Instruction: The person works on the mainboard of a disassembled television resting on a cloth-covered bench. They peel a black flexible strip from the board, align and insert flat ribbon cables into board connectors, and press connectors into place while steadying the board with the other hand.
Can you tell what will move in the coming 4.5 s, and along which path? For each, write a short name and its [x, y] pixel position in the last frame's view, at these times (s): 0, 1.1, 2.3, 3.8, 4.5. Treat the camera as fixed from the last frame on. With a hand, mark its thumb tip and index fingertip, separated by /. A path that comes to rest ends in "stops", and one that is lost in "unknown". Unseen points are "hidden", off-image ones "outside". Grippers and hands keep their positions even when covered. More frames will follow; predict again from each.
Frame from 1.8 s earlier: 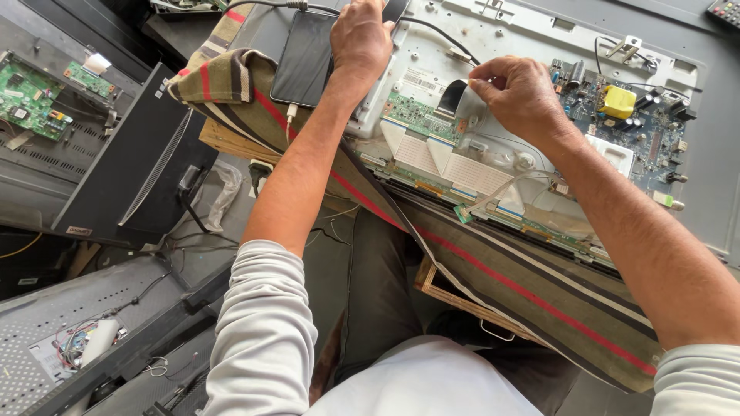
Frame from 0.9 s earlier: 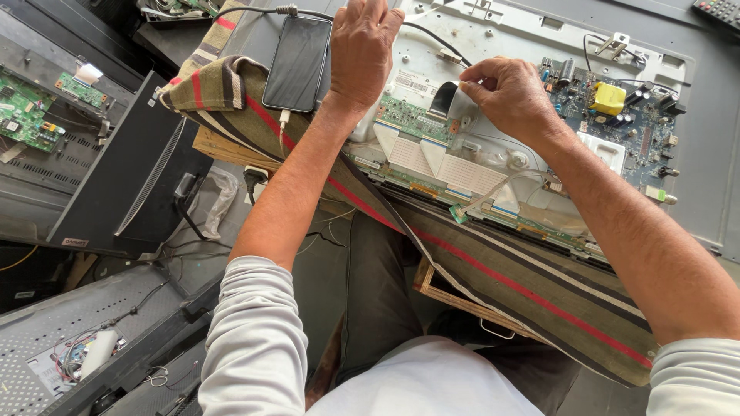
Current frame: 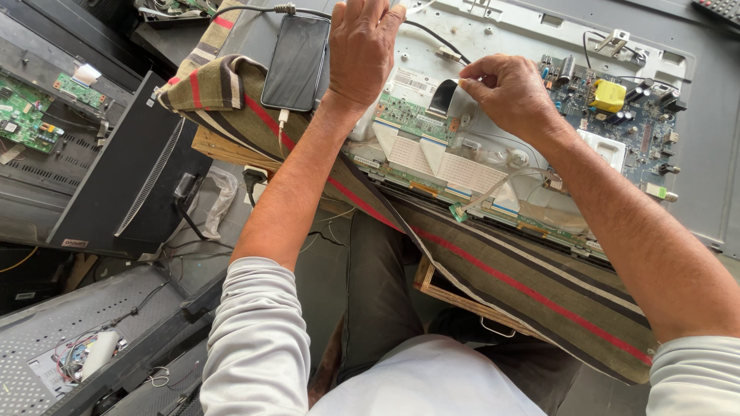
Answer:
long black ribbon cable with folded end: [444, 95] [448, 101] [445, 105] [439, 119] [550, 177]
left hand: [397, 20]/[402, 6] [434, 64]/[427, 65] [439, 93]/[444, 90] [433, 110]/[435, 108] [447, 107]/[436, 111]
right hand: [465, 84]/[465, 76] [465, 86]/[476, 87] [457, 115]/[454, 98] [454, 125]/[446, 86] [469, 107]/[463, 100]

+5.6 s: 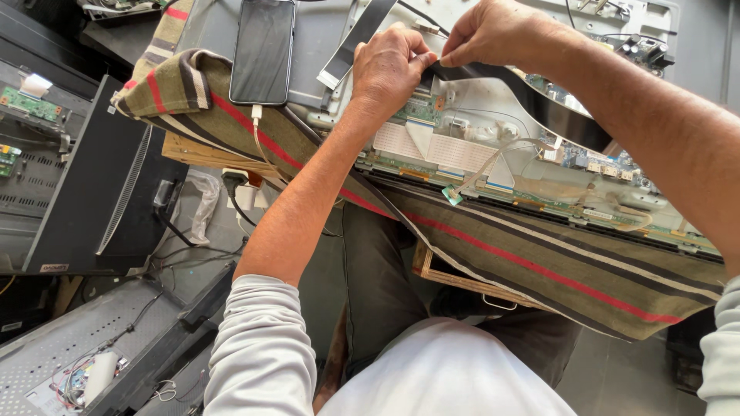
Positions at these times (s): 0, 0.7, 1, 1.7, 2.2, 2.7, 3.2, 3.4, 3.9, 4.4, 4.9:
long black ribbon cable with folded end: [518, 88] [513, 83] [510, 76] [511, 61] [509, 57] [510, 51] [514, 61] [511, 65] [505, 80] [500, 84] [499, 85]
left hand: [436, 56]/[425, 60] [435, 56]/[430, 59] [432, 53]/[426, 56] [428, 54]/[426, 56] [426, 58]/[418, 56] [433, 54]/[420, 53] [432, 59]/[420, 53] [433, 60]/[420, 54] [428, 56]/[419, 49] [422, 56]/[421, 55] [413, 57]/[420, 48]
right hand: [444, 66]/[447, 59] [437, 66]/[441, 60] [437, 61]/[441, 55] [452, 67]/[455, 54] [454, 68]/[455, 53] [454, 68]/[455, 55] [498, 63]/[492, 55] [528, 63]/[517, 55] [538, 85]/[542, 73] [535, 92]/[539, 80] [540, 93]/[542, 83]

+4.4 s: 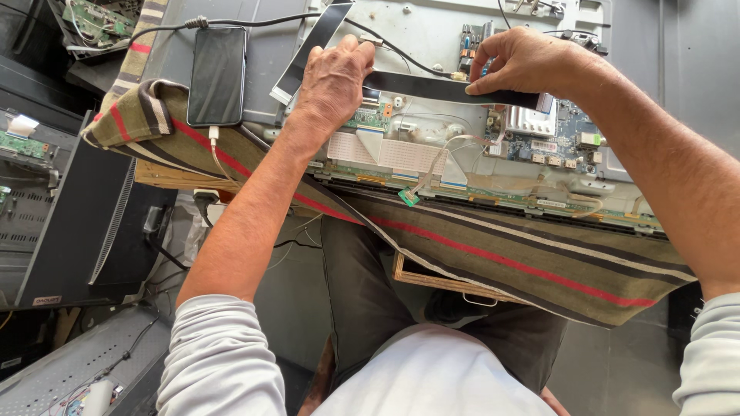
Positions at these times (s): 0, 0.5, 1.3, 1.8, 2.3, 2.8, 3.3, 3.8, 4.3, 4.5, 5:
long black ribbon cable with folded end: [439, 89] [440, 90] [473, 88] [359, 60] [340, 59] [343, 51] [350, 52] [349, 46] stops
left hand: [368, 69]/[366, 68] [362, 71]/[367, 62] [473, 73]/[462, 72] [470, 80]/[448, 76] [453, 61]/[452, 68] [461, 57]/[460, 65] [472, 52]/[470, 60] [472, 47]/[472, 53] [472, 50]/[478, 51] stops
right hand: [470, 93]/[474, 82] [473, 94]/[477, 85] [490, 83]/[485, 74] [485, 75]/[483, 75] [501, 85]/[486, 83] [511, 78]/[499, 72] [523, 65]/[507, 55] [529, 61]/[511, 49] [525, 60]/[508, 49] stops

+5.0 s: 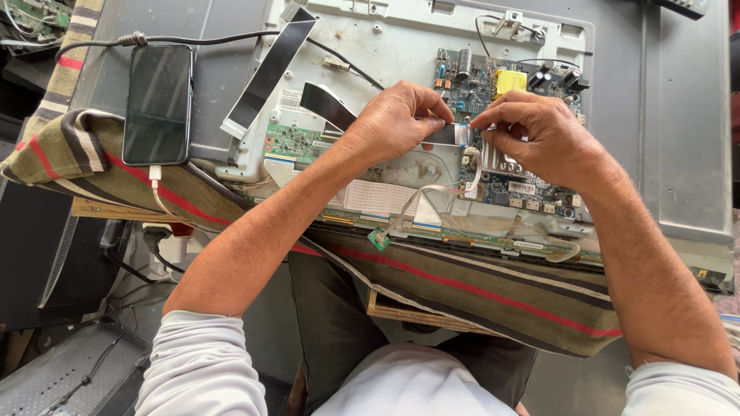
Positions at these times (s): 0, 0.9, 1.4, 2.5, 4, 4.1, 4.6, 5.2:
long black ribbon cable with folded end: [330, 107] [329, 105] [332, 113] [329, 98] [328, 71] [323, 67] [313, 54] [303, 85]
left hand: [444, 124]/[451, 125] [444, 127]/[447, 123] [443, 161]/[445, 130] [437, 154]/[447, 122] [432, 137]/[442, 97] [431, 136]/[442, 95] [434, 134]/[448, 88] [464, 118]/[450, 111]
right hand: [487, 139]/[474, 128] [485, 138]/[474, 128] [482, 140]/[472, 129] [478, 140]/[469, 128] [479, 125]/[463, 111] [482, 123]/[466, 107] [490, 115]/[474, 96] [504, 121]/[490, 101]

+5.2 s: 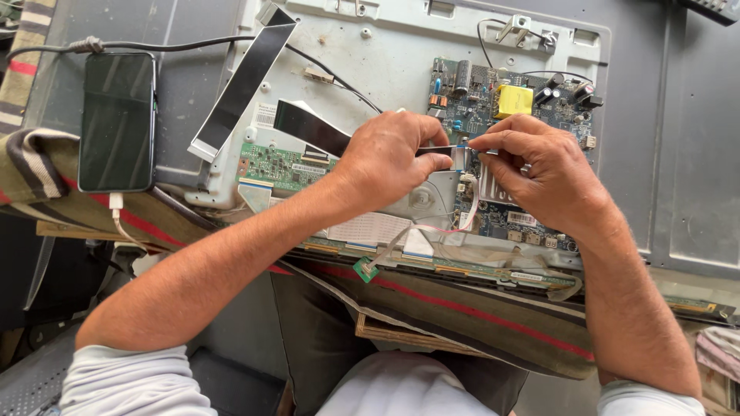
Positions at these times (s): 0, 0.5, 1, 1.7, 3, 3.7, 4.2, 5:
long black ribbon cable with folded end: [318, 131] [314, 121] [308, 119] [304, 114] [306, 116] [309, 117] [304, 110] [296, 112]
left hand: [452, 160]/[442, 151] [461, 151]/[451, 160] [467, 152]/[452, 162] [464, 152]/[452, 157] [469, 152]/[458, 159] [468, 148]/[454, 160] [462, 147]/[449, 155] [457, 157]/[448, 160]
right hand: [486, 161]/[475, 144] [491, 163]/[480, 150] [491, 160]/[482, 146] [490, 158]/[481, 144] [498, 153]/[489, 141] [497, 148]/[488, 135] [484, 145]/[475, 130] [480, 163]/[475, 152]

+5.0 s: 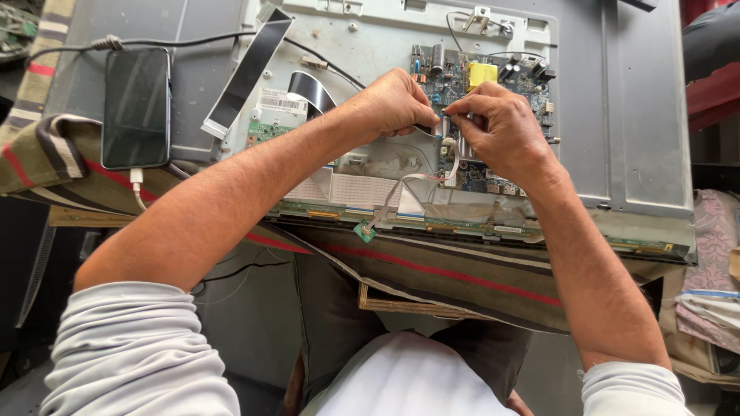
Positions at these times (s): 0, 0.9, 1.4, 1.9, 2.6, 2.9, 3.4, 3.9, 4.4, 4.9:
long black ribbon cable with folded end: [314, 92] [307, 87] [306, 86] [306, 86] [314, 12] [301, 17] [298, 8] [299, 1] [210, 47] [214, 22]
left hand: [438, 121]/[431, 124] [435, 124]/[427, 121] [436, 120]/[428, 119] [437, 118]/[430, 120] outside outside outside unknown
right hand: [455, 120]/[450, 112] [457, 118]/[450, 111] [457, 116]/[450, 108] [458, 117]/[453, 109] [319, 134]/[328, 129] [307, 136]/[312, 129] [305, 134]/[315, 130] [303, 109]/[319, 106] [300, 97]/[316, 104] outside

